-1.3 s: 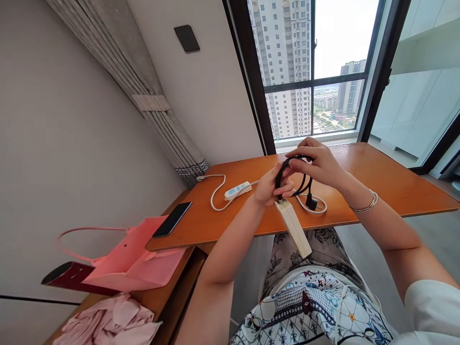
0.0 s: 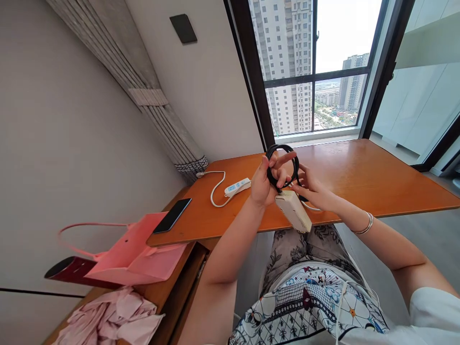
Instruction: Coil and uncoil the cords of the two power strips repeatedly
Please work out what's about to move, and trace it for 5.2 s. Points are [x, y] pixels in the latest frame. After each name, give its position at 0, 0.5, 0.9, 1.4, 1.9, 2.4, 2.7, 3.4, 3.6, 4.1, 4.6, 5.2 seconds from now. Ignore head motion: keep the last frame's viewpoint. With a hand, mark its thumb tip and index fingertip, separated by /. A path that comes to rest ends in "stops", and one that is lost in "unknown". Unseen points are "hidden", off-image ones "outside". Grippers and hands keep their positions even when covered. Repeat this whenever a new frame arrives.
cream power strip with black cord: [293, 210] [292, 207] [297, 215] [301, 210] [299, 222] [299, 219] [299, 217] [297, 215] [296, 219] [295, 214] [308, 215] [316, 188]
left hand: [264, 149]/[271, 167] [266, 147]/[282, 157] [273, 150]/[286, 159] [267, 152]/[279, 171] [271, 160]/[277, 177] [271, 162]/[282, 174] [290, 173]/[287, 172] [286, 195]/[293, 185] [286, 196]/[294, 189] [287, 191]/[289, 182] [287, 195]/[291, 186] [300, 209]/[307, 206]
right hand: [293, 185]/[293, 163] [308, 190]/[296, 187] [298, 196]/[297, 193] [290, 184]/[299, 184] [306, 153]/[296, 162] [306, 148]/[303, 157] [308, 148]/[303, 157] [307, 149]/[304, 158] [303, 152]/[299, 158] [294, 225]/[289, 194] [317, 209]/[302, 204] [318, 186]/[313, 175]

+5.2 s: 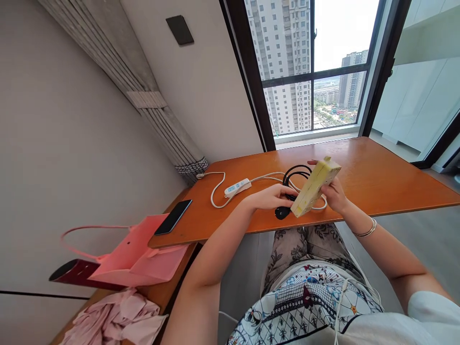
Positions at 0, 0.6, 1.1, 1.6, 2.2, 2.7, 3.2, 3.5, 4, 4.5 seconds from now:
cream power strip with black cord: [315, 187] [314, 177] [311, 182] [310, 181] [302, 190] [304, 189] [293, 179] [296, 178] [300, 175] [336, 151]
left hand: [299, 209]/[306, 205] [304, 199]/[307, 194] [291, 166]/[299, 185] [288, 166]/[290, 189] [298, 179]/[295, 182] [302, 182]/[302, 186] [287, 170]/[288, 178] [291, 173]/[293, 176] [295, 171]/[295, 176] [292, 178]/[290, 179]
right hand: [316, 185]/[312, 174] [318, 162]/[313, 166] [311, 170]/[310, 171] [310, 169]/[306, 169] [298, 184]/[294, 171] [296, 183]/[293, 177] [309, 178]/[300, 181] [308, 178]/[302, 178] [311, 175]/[308, 175] [343, 151]/[342, 154]

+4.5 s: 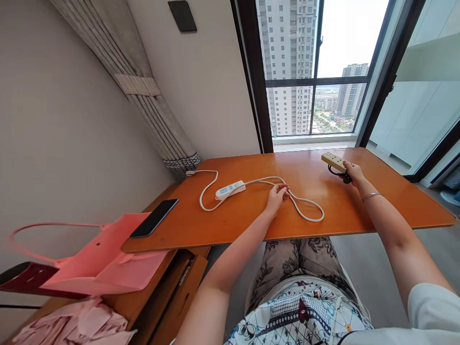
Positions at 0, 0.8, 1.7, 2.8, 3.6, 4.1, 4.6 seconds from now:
white power strip with white cord: [231, 190] [231, 190] [231, 190] [231, 190] [229, 190] [247, 196] [271, 211]
left hand: [289, 186]/[287, 186] [293, 196]/[292, 197] [295, 199]/[293, 200] [290, 198]/[291, 197] [252, 189]/[254, 182] [265, 174]/[266, 180] [267, 162]/[273, 161]
right hand: [342, 161]/[341, 164] [339, 158]/[343, 159] [336, 165]/[333, 167] [293, 202]/[292, 194] [307, 194]/[301, 189] [299, 189]/[296, 190] [305, 194]/[306, 182]

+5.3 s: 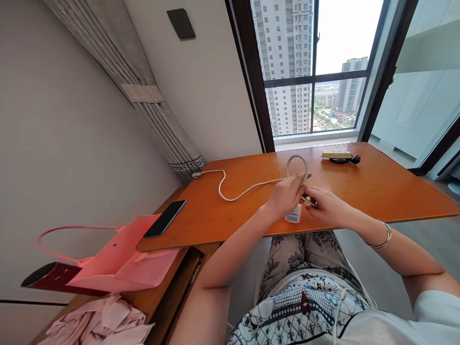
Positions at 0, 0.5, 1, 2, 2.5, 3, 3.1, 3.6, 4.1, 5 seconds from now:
white power strip with white cord: [293, 210] [291, 218] [291, 236] [290, 246] [270, 240] [281, 219] [280, 222] [290, 247] [286, 250] [296, 242]
left hand: [307, 186]/[312, 176] [301, 180]/[308, 182] [297, 183]/[298, 193] [264, 167]/[279, 185] [227, 168]/[259, 169] [265, 178]/[273, 182] [270, 182]/[279, 183] [286, 189]/[301, 184] [287, 190]/[290, 200] [286, 190]/[290, 200]
right hand: [308, 206]/[300, 203] [311, 190]/[309, 189] [304, 174]/[299, 176] [303, 188]/[298, 186] [315, 194]/[307, 186] [305, 209]/[296, 207] [307, 205]/[297, 204] [292, 187]/[278, 179] [295, 182]/[281, 178] [310, 173]/[303, 186]

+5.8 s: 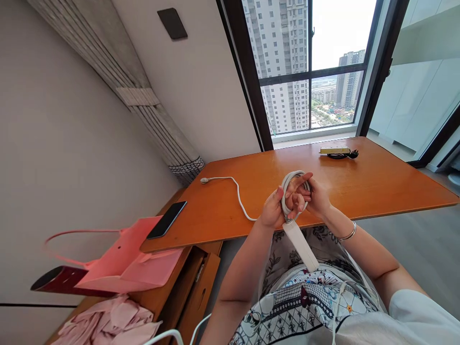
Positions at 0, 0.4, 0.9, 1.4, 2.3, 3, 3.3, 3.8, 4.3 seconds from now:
white power strip with white cord: [300, 245] [296, 236] [290, 215] [287, 211] [288, 241] [279, 259] [263, 249] [283, 216] [273, 219]
left hand: [281, 184]/[286, 199] [262, 169]/[282, 181] [232, 163]/[253, 180] [281, 179]/[283, 174] [290, 187]/[302, 196] [245, 172]/[260, 191] [217, 165]/[236, 179] [266, 182]/[271, 182] [288, 184]/[286, 168]
right hand: [303, 171]/[306, 189] [296, 183]/[289, 188] [296, 197]/[295, 189] [296, 204]/[282, 198] [297, 191]/[288, 177] [303, 186]/[301, 193] [310, 186]/[304, 179] [294, 217]/[279, 204] [303, 207]/[295, 205]

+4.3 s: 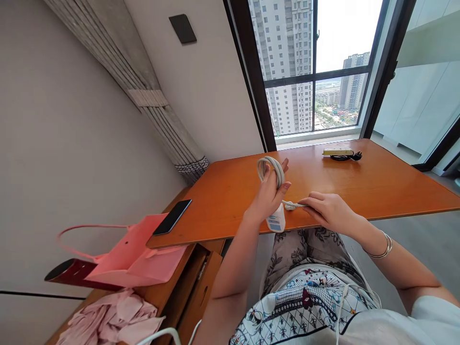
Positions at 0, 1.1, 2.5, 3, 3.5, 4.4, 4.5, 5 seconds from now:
white power strip with white cord: [276, 218] [280, 256] [302, 229] [297, 251] [290, 253] [302, 240] [307, 239] [311, 236]
left hand: [292, 184]/[290, 168] [256, 173]/[273, 188] [271, 190]/[280, 190] [261, 174]/[276, 191] [263, 178]/[276, 192] [291, 207]/[293, 188] [303, 224]/[291, 186] [305, 221]/[288, 183]
right hand: [305, 207]/[298, 205] [310, 178]/[294, 181] [294, 213]/[286, 203] [293, 196]/[302, 166] [306, 174]/[301, 183] [321, 173]/[312, 185] stops

